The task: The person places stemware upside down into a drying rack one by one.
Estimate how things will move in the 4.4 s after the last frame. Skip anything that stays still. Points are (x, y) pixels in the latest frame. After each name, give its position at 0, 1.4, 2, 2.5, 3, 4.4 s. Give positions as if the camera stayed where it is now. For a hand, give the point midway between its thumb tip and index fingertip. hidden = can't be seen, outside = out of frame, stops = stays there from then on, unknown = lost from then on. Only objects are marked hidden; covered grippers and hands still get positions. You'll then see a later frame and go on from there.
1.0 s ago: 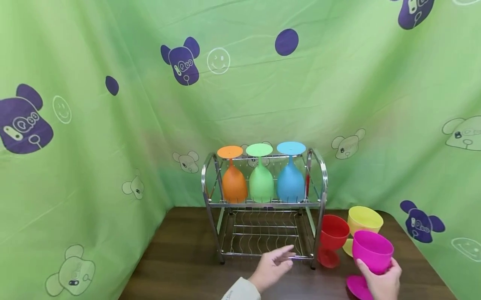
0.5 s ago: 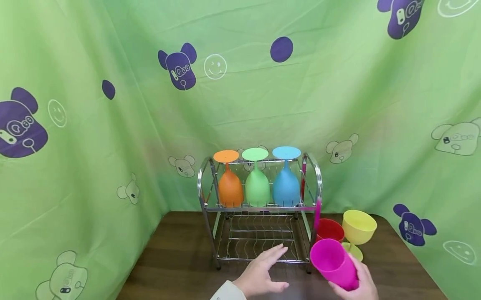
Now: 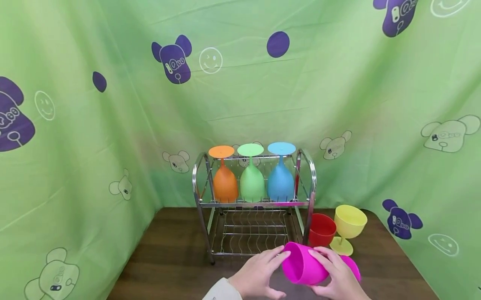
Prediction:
magenta plastic goblet: (314, 266) (287, 250) (287, 248) (289, 249) (285, 248) (277, 229)
left hand: (300, 272) (281, 267) (282, 266) (269, 264) (244, 238) (217, 212)
right hand: (321, 269) (320, 258) (305, 246) (307, 250) (299, 250) (291, 232)

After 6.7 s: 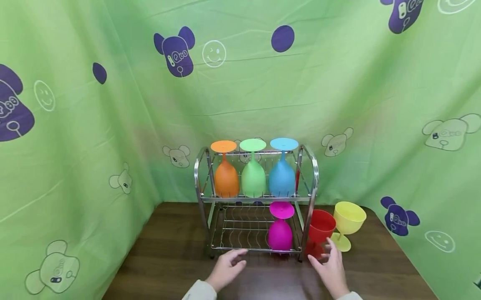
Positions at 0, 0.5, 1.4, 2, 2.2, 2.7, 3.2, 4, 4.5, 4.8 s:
red plastic goblet: (319, 232) (319, 232) (324, 236) (327, 251) (316, 255) (281, 262) (276, 258) (274, 246) (271, 243) (271, 241)
left hand: (259, 255) (284, 263) (275, 258) (279, 251) (281, 252) (286, 258) (277, 259) (270, 259) (259, 249) (229, 231)
right hand: (330, 246) (338, 231) (338, 231) (341, 251) (329, 255) (294, 263) (282, 260) (294, 241) (288, 239) (285, 239)

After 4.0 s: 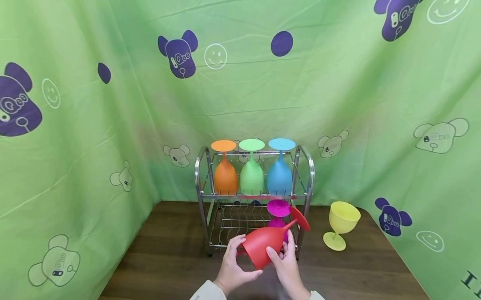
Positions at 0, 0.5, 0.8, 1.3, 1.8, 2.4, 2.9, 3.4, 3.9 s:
red plastic goblet: (271, 242) (269, 239) (269, 238) (266, 235) (259, 234) (251, 225) (252, 227) stops
left hand: (267, 255) (257, 245) (228, 228) (212, 211) (218, 201) (219, 203) (219, 204) (219, 205) (214, 213)
right hand: (291, 237) (285, 235) (282, 236) (277, 236) (270, 235) (263, 228) (263, 229) (264, 231) (270, 234)

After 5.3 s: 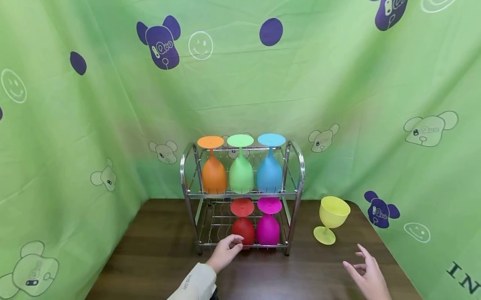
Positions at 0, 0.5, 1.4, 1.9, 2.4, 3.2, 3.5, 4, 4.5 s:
yellow plastic goblet: (332, 217) (332, 217) (332, 217) (331, 216) (326, 225) (283, 246) (279, 246) (272, 244) (263, 235)
left hand: (255, 243) (281, 244) (283, 263) (270, 278) (261, 270) (283, 243) (283, 244) (274, 247) (259, 240)
right hand: (365, 254) (371, 252) (355, 213) (344, 212) (343, 220) (288, 244) (281, 246) (282, 249) (292, 246)

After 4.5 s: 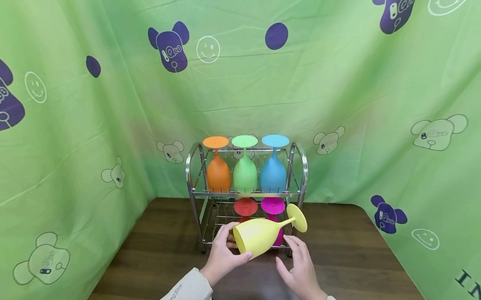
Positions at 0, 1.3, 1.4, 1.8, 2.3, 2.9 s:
yellow plastic goblet: (265, 233) (268, 241) (263, 239) (241, 232) (218, 221) (216, 221)
left hand: (260, 238) (234, 229) (222, 221) (203, 202) (211, 194) (210, 197)
right hand: (293, 245) (282, 237) (274, 236) (248, 233) (230, 220) (230, 223)

